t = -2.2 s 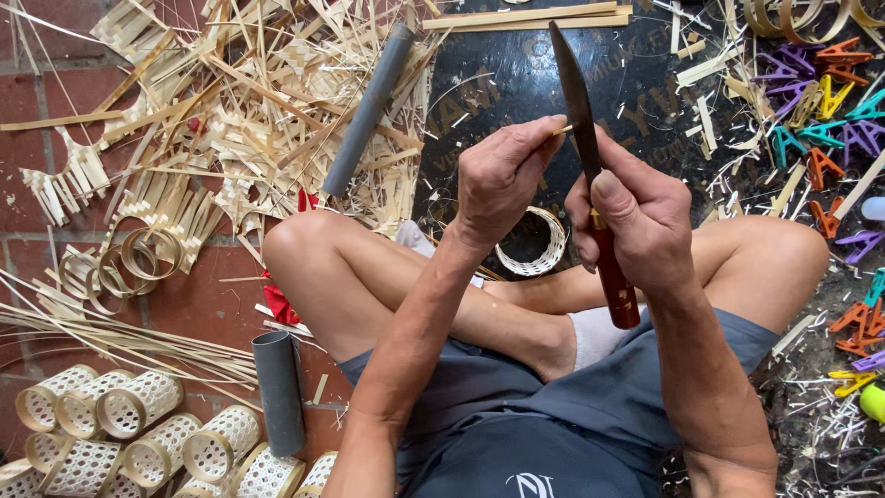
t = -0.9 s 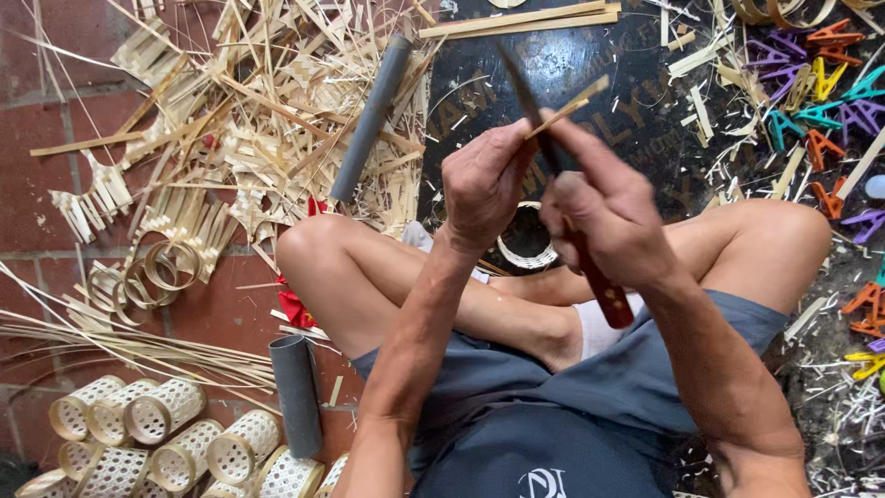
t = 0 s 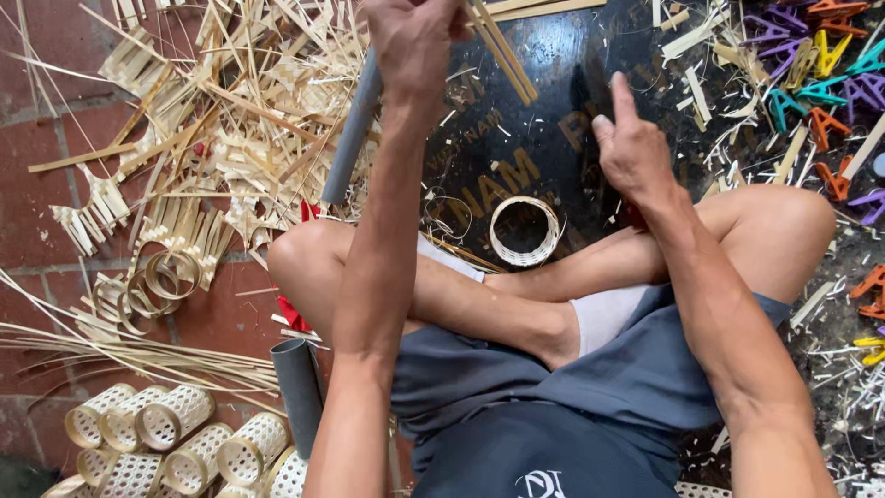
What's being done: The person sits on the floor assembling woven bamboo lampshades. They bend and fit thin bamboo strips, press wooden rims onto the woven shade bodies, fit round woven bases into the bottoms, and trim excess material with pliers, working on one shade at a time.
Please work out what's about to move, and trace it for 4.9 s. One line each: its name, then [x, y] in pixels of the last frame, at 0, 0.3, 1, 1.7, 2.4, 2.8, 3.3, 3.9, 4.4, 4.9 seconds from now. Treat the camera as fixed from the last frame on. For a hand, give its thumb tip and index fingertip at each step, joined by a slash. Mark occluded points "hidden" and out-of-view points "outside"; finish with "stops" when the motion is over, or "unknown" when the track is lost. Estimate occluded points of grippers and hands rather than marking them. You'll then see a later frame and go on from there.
knife with red handle: [615, 145] [634, 106] stops
long gray pipe: [354, 125] [354, 125] [390, 83] [475, 140] [616, 287] [480, 213] [504, 196] [632, 351] [562, 253] [578, 225]
thin bamboo strip: [501, 55] [533, 71] [603, 106] [671, 212] [534, 184] [739, 148] [666, 220] [615, 238] [601, 277] [563, 215]
right hand: [592, 117]/[610, 65] [609, 85]/[626, 56] [669, 101]/[653, 105] [756, 242]/[733, 223] [487, 158]/[507, 176] [857, 76]/[813, 101] [805, 226]/[775, 232] [619, 153]/[604, 168] [686, 290]/[651, 278] [560, 255]/[552, 239]

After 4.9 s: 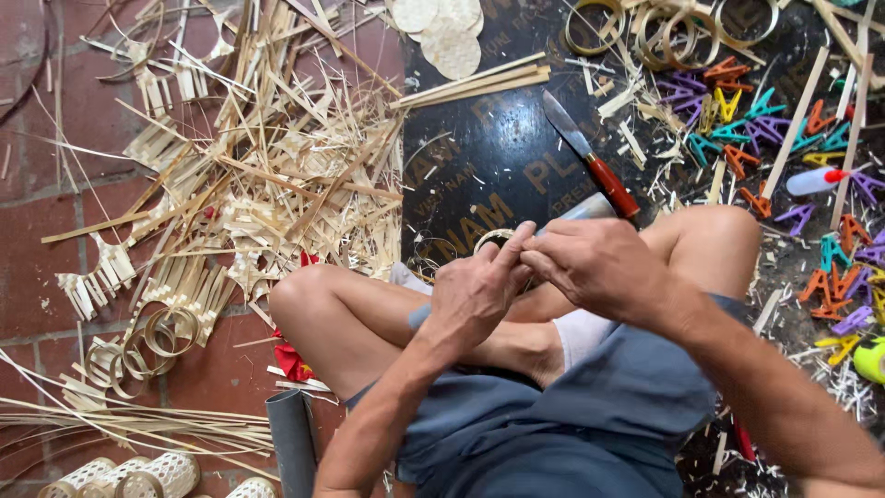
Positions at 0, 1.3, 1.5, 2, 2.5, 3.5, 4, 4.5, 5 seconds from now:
long gray pipe: [546, 235] [528, 253] [437, 248] [408, 266] [418, 242] [550, 287] [571, 317] [556, 227] [585, 308]
thin bamboo strip: [536, 238] [532, 313] [530, 196] hidden hidden hidden hidden hidden hidden
thin bamboo strip: hidden hidden hidden [470, 87] [496, 89] [535, 248] [546, 340] [547, 247] [567, 320]
left hand: [532, 273]/[532, 226] [494, 282]/[517, 267] [405, 253]/[455, 243] [376, 264]/[422, 247] [396, 237]/[431, 223] [545, 297]/[526, 298] [509, 318]/[576, 325] [549, 272]/[541, 211] [545, 314]/[570, 333]
right hand: [537, 270]/[529, 258] [537, 278]/[526, 241] [521, 197]/[516, 184] [459, 84]/[463, 92] [526, 38]/[525, 34] [514, 238]/[525, 238] [626, 272]/[605, 288] [548, 274]/[550, 249] [579, 329]/[585, 261]

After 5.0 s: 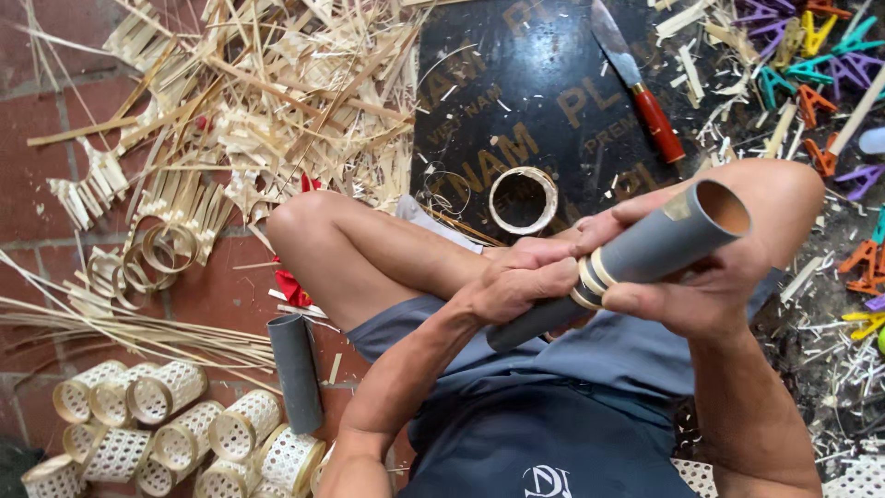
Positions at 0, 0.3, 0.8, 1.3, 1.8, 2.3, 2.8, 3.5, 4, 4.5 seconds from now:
long gray pipe: [615, 266] [584, 208] [390, 34] [313, 108] stops
thin bamboo strip: [592, 277] [574, 212] [564, 100] [494, 197] [404, 285] [468, 288] [449, 275] [416, 283] stops
dark metal pliers: hidden hidden hidden hidden [781, 408] [749, 362] [712, 309] [536, 320] [526, 328] [526, 320]
left hand: [568, 267]/[590, 288] [559, 210]/[582, 233] [396, 53]/[385, 49] [474, 188]/[488, 173] [396, 292]/[396, 282] [477, 288]/[478, 274] [512, 274]/[516, 262] [479, 298]/[474, 292] [476, 304]/[465, 303] [477, 306]/[469, 301]
right hand: [608, 289]/[627, 213] [581, 190]/[591, 130] [538, 151]/[540, 144] [478, 223]/[488, 213] [765, 388]/[781, 392] [734, 409]/[781, 401] [687, 359]/[693, 349] [550, 363]/[542, 351] [549, 377]/[547, 362] [556, 375]/[559, 363]

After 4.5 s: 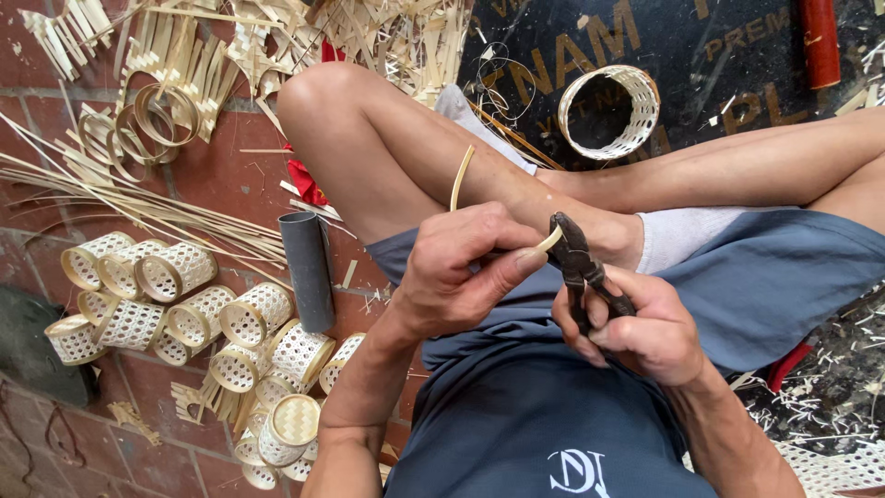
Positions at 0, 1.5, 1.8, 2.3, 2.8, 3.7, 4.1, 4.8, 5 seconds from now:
thin bamboo strip: [467, 219] [457, 146] [454, 178] [448, 187] [449, 190] [466, 206] [451, 181] [652, 216] [835, 192]
dark metal pliers: [582, 271] [651, 234] [589, 218] [578, 237] [577, 240] [544, 267] [658, 300] [884, 366] [884, 366]
left hand: [541, 255]/[532, 248] [506, 194]/[521, 162] [533, 201]/[536, 188] [515, 217]/[516, 206] [522, 220]/[521, 208] [493, 236]/[488, 226] [414, 190]/[420, 178] [492, 164]/[533, 156] [554, 150]/[520, 111]
right hand: [607, 340]/[613, 327] [647, 265]/[654, 245] [595, 246]/[608, 227] [593, 258]/[600, 262] [591, 276]/[583, 269] [566, 318]/[552, 305] [850, 329]/[869, 321] [847, 268]/[829, 233] outside

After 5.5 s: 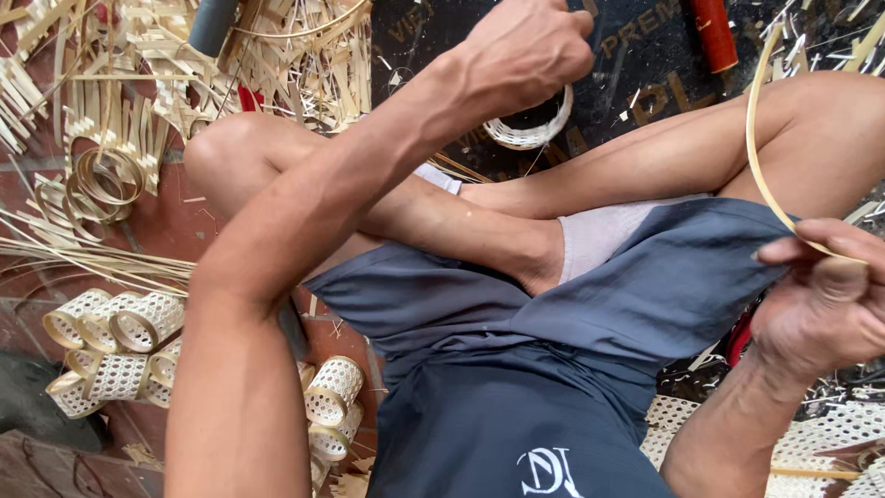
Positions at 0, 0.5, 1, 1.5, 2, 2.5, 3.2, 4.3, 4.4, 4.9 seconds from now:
thin bamboo strip: [754, 159] [711, 95] [624, 160] [567, 170] [542, 80] [540, 78] [525, 83] [546, 85] [547, 87] [545, 131]
white woven lampshade: [528, 111] [528, 111] [528, 111] [528, 111] [537, 121] [534, 119] [522, 122] [542, 120] [543, 117] [540, 124]
left hand: [559, 63]/[555, 59] [508, 63]/[494, 66] [380, 142]/[404, 98] [484, 231]/[490, 219] [505, 186]/[520, 176] [517, 177]/[524, 168] [505, 162]/[500, 163] [518, 183]/[513, 175] [516, 189]/[510, 180] [505, 224]/[511, 204]
right hand: [837, 263]/[823, 245] [714, 116]/[731, 100] [830, 148]/[792, 135] [664, 207]/[642, 192] [577, 190]/[568, 171] [568, 185]/[560, 164] [561, 188]/[547, 169] [563, 176]/[568, 171] [561, 180]/[561, 174] [568, 200]/[563, 197]

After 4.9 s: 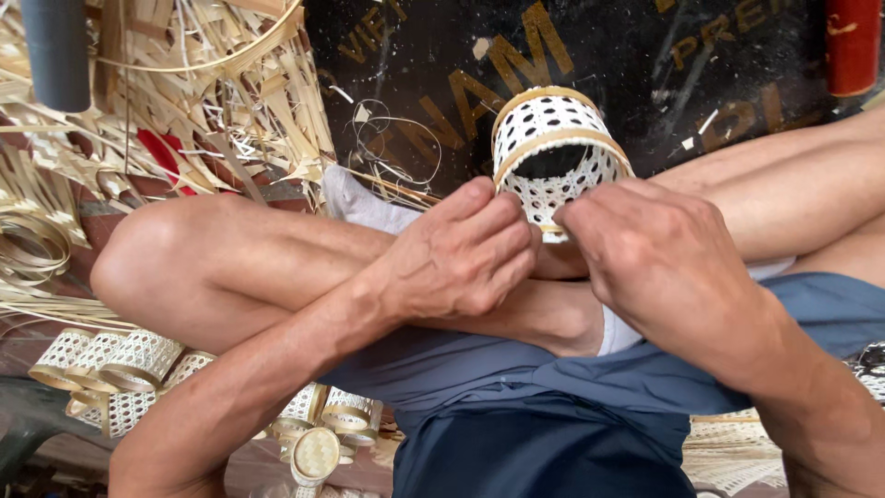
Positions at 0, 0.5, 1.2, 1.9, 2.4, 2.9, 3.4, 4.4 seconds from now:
thin bamboo strip: [560, 137] [566, 148] [564, 72] [611, 168] [515, 156] outside outside [578, 354]
white woven lampshade: [560, 163] [562, 159] [559, 123] [563, 148] [523, 206] [577, 46] [589, 38] [571, 360]
left hand: [513, 266]/[518, 241] [522, 275]/[531, 240] [521, 204]/[544, 179] [518, 223]/[530, 210] [509, 318]/[518, 281] [579, 151]/[578, 132] [571, 136]/[579, 123] [480, 469]/[518, 456]
right hand: [592, 234]/[586, 233] [598, 256]/[590, 243] [576, 168]/[571, 157] [812, 87]/[804, 56] [767, 186]/[778, 159] [649, 33]/[638, 12] [647, 5]/[652, 5] [640, 426]/[604, 412]

